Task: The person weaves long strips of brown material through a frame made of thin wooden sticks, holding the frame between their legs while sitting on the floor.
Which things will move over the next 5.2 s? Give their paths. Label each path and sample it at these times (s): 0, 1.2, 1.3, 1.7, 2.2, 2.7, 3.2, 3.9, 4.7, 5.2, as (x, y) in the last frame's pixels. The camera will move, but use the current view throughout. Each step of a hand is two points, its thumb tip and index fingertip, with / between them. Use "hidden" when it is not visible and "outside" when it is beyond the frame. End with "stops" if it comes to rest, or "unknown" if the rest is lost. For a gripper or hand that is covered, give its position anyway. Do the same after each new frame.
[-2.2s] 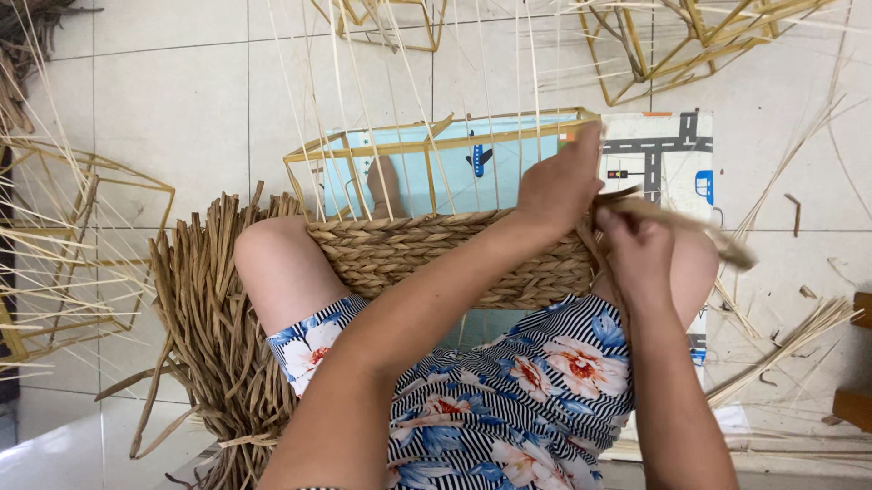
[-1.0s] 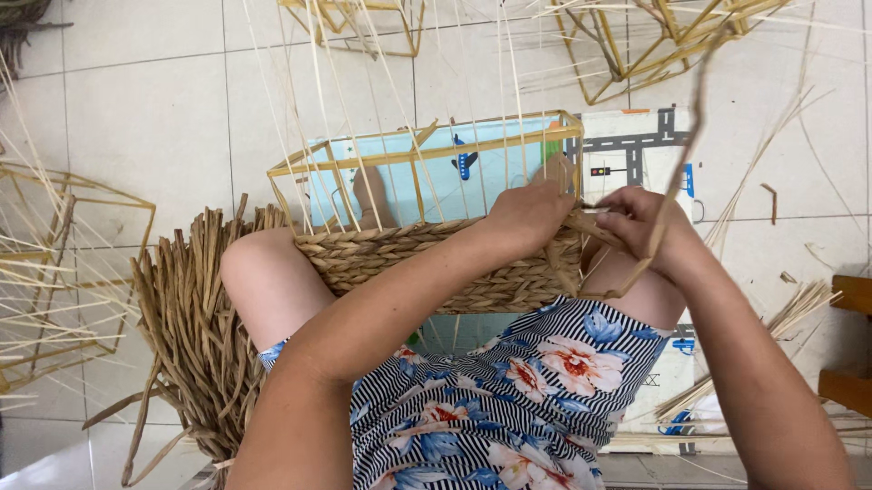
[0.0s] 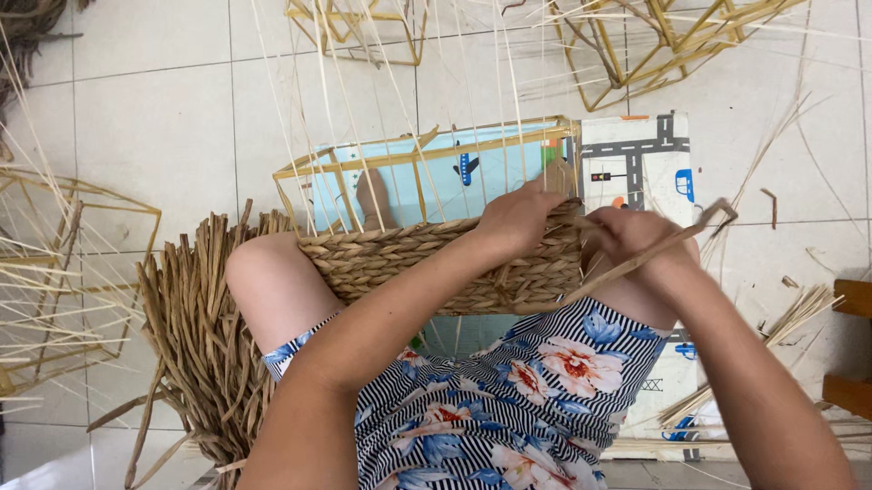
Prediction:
long brown strip with hooked tip: (629, 267) (610, 290) (610, 290) (610, 290) (610, 290) (610, 290) (583, 288) (570, 176) (352, 248) (385, 258)
shorter dark brown strip: hidden (570, 149) (580, 111) (534, 155) (495, 162) (469, 258) (447, 339) (435, 353) (434, 326) (429, 174)
left hand: (534, 223)/(563, 200) (571, 189)/(576, 183) (576, 185)/(568, 184) (529, 198)/(531, 197) (471, 217)/(470, 214) (448, 277)/(464, 265) (518, 222)/(528, 194) (556, 221)/(565, 195) (519, 224)/(527, 213) (521, 201)/(523, 207)
right hand: (597, 235)/(595, 228) (581, 190)/(581, 175) (580, 191)/(583, 175) (579, 206)/(576, 199) (568, 222)/(559, 201) (569, 210)/(567, 196) (566, 206)/(560, 196) (546, 197)/(531, 180) (558, 196)/(564, 194) (555, 182)/(569, 175)

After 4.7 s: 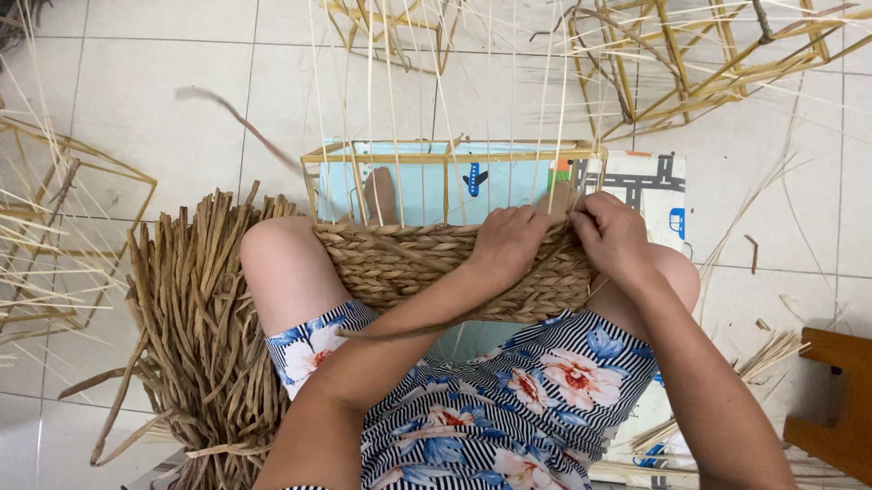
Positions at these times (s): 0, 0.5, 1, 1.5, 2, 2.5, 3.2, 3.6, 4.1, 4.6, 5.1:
long brown strip with hooked tip: (368, 238) (397, 252) (397, 252) (398, 253) (408, 229) (421, 198) (426, 207) (418, 228) (419, 237) (412, 242) (413, 244)
shorter dark brown strip: (436, 327) (453, 176) (448, 190) (429, 188) (424, 178) (416, 176) (495, 316) (512, 249) (481, 211) (453, 175) (420, 224)
left hand: (533, 236)/(543, 226) (538, 215)/(538, 220) (561, 213)/(556, 213) (509, 222)/(511, 216) (494, 216)/(500, 210) (476, 212)/(470, 216) (529, 203)/(540, 183) (511, 231)/(513, 220) (496, 217)/(497, 205) (505, 217)/(510, 200) (494, 233)/(486, 218)
right hand: (574, 214)/(580, 213) (577, 201)/(591, 195) (560, 231)/(558, 223) (547, 215)/(542, 207) (551, 208)/(545, 199) (531, 221)/(534, 215) (543, 224)/(546, 216) (535, 224)/(529, 216) (533, 205)/(530, 199) (525, 216)/(529, 213) (517, 225)/(509, 216)

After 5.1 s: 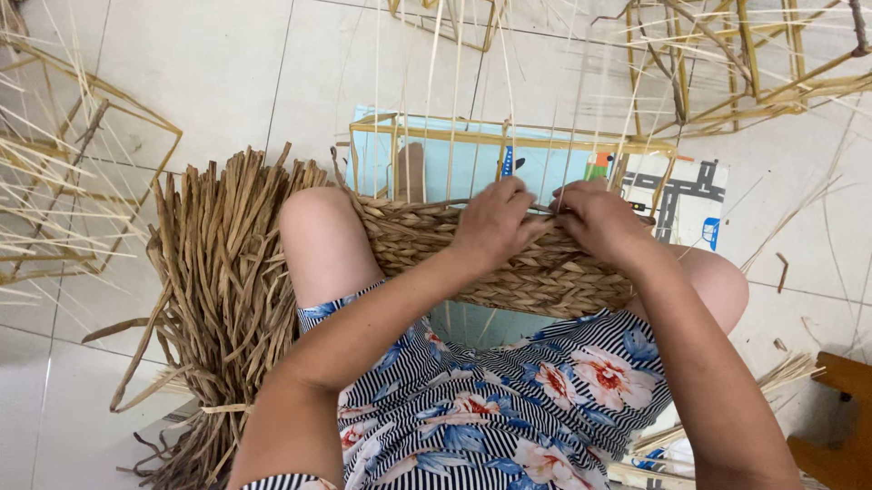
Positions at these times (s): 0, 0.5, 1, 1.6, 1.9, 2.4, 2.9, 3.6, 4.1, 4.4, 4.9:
long brown strip with hooked tip: (443, 225) (480, 254) (448, 289) (456, 288) (456, 288) (456, 288) (538, 233) (437, 230) (432, 229) (400, 225) (420, 200)
shorter dark brown strip: (456, 204) (474, 226) (474, 226) (474, 226) hidden hidden hidden hidden hidden hidden hidden
long tapered tan strip: hidden hidden (204, 302) (308, 151) (513, 222) (425, 223) (378, 210) (368, 207) (362, 208) (372, 201) (399, 218)
left hand: (536, 223)/(528, 206) (448, 268)/(446, 258) (214, 261)/(214, 271) (305, 230)/(307, 213) (391, 259)/(398, 251) (412, 226)/(416, 201) (544, 220)/(549, 208) (555, 219)/(551, 210) (536, 240)/(534, 217) (528, 200)/(518, 197) (530, 206)/(530, 200)
right hand: (560, 218)/(553, 207) (568, 204)/(567, 198) (583, 200)/(590, 181) (509, 229)/(500, 224) (546, 208)/(546, 208) (603, 194)/(603, 203) (574, 201)/(580, 185) (558, 234)/(565, 229) (563, 196)/(570, 193) (570, 195)/(581, 196) (554, 204)/(561, 199)

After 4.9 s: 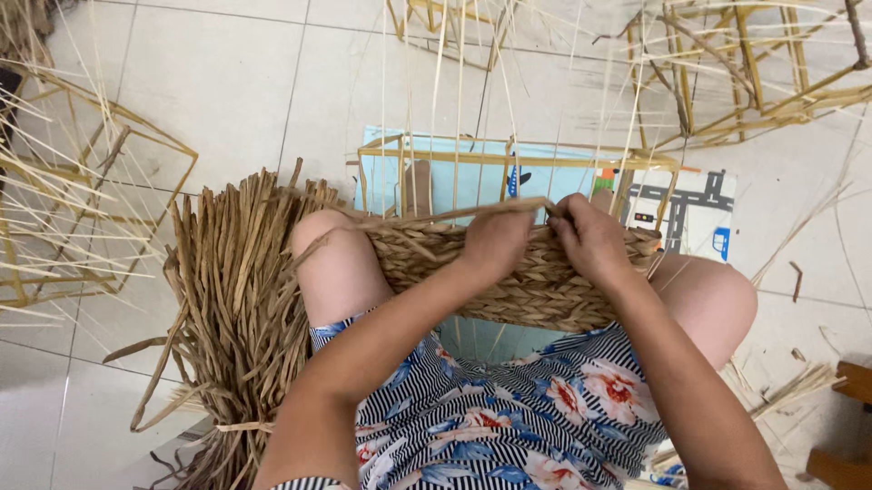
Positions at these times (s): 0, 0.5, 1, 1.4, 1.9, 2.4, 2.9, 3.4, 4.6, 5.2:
long brown strip with hooked tip: (422, 219) (434, 164) (411, 190) (423, 193) (404, 185) (505, 263) (467, 248) stops
shorter dark brown strip: hidden hidden hidden hidden hidden (481, 199) (503, 203) hidden hidden hidden
long tapered tan strip: (402, 238) (423, 268) (417, 259) (415, 258) (487, 227) (431, 140) (428, 175) (411, 223) (395, 222) (411, 131)
left hand: (531, 223)/(531, 217) (536, 226)/(535, 218) (505, 226)/(508, 221) (493, 258)/(506, 229) (492, 228)/(489, 216) (460, 290)/(505, 250) (495, 220)/(508, 229) (485, 233)/(485, 223) (480, 213)/(481, 207) (380, 165)/(373, 111)
right hand: (554, 220)/(561, 215) (545, 221)/(538, 210) (542, 219)/(542, 218) (543, 211)/(545, 209) (520, 237)/(524, 222) (527, 227)/(531, 221) (534, 226)/(545, 206) (534, 213)/(532, 208) (526, 213)/(532, 213) (511, 219)/(519, 222)

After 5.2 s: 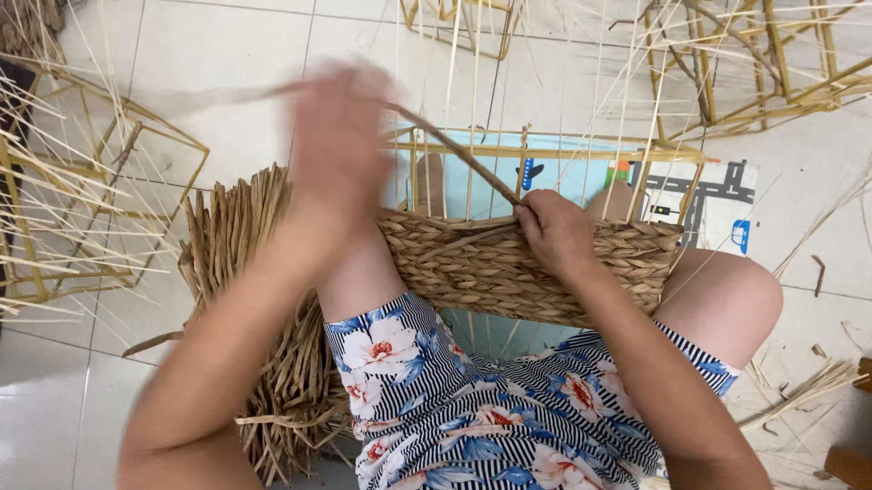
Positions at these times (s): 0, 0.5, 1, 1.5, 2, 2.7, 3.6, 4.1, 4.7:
long brown strip with hooked tip: (456, 245) (456, 245) (456, 245) (348, 219) (317, 206) hidden hidden hidden hidden
long tapered tan strip: (416, 120) (544, 97) (535, 172) (551, 168) (464, 198) (325, 242) (385, 236) (355, 240) (437, 182)
left hand: (383, 154)/(375, 99) (502, 175)/(507, 175) (476, 237)/(478, 234) (446, 217)/(447, 209) (382, 224)/(386, 221) (364, 243)/(361, 229) (500, 265)/(481, 253) (457, 238)/(463, 229) (434, 240)/(438, 234)
right hand: (519, 209)/(527, 212) (516, 207)/(516, 203) (520, 202)/(529, 177) (440, 271)/(436, 265) (522, 196)/(520, 190) (538, 191)/(540, 191) (535, 207)/(528, 200) (516, 222)/(508, 207) (507, 229)/(510, 223)

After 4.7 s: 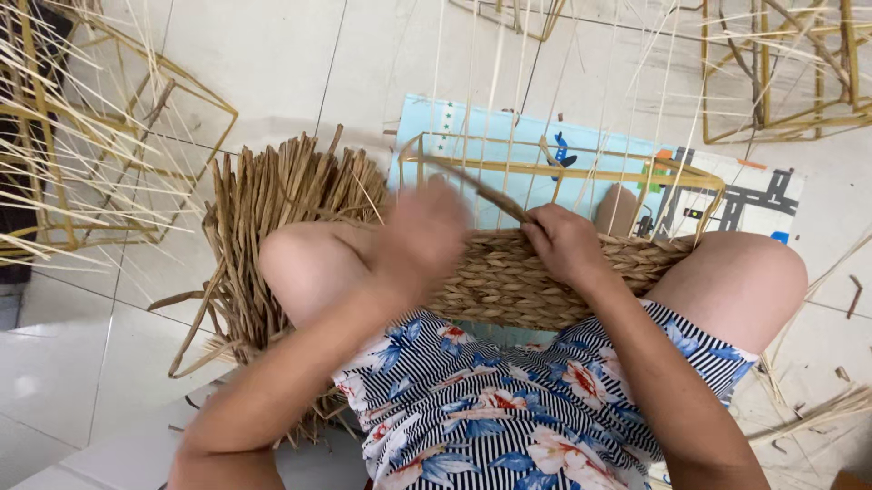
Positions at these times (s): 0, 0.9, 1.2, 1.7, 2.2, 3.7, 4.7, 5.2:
long tapered tan strip: (456, 173) (356, 262) (372, 278) (382, 234) (355, 78) (449, 195) (460, 228) (460, 230)
left hand: (450, 234)/(454, 228) (481, 235)/(485, 230) (475, 263)/(480, 245) (473, 224)/(478, 216) (496, 233)/(493, 243) (452, 235)/(457, 226) (449, 226)/(451, 225) (437, 232)/(440, 225)
right hand: (524, 227)/(528, 220) (518, 241)/(512, 231) (519, 223)/(512, 218) (490, 235)/(497, 230) (499, 228)/(505, 220) (481, 231)/(484, 226) (473, 224)/(472, 218) (476, 212)/(472, 210)

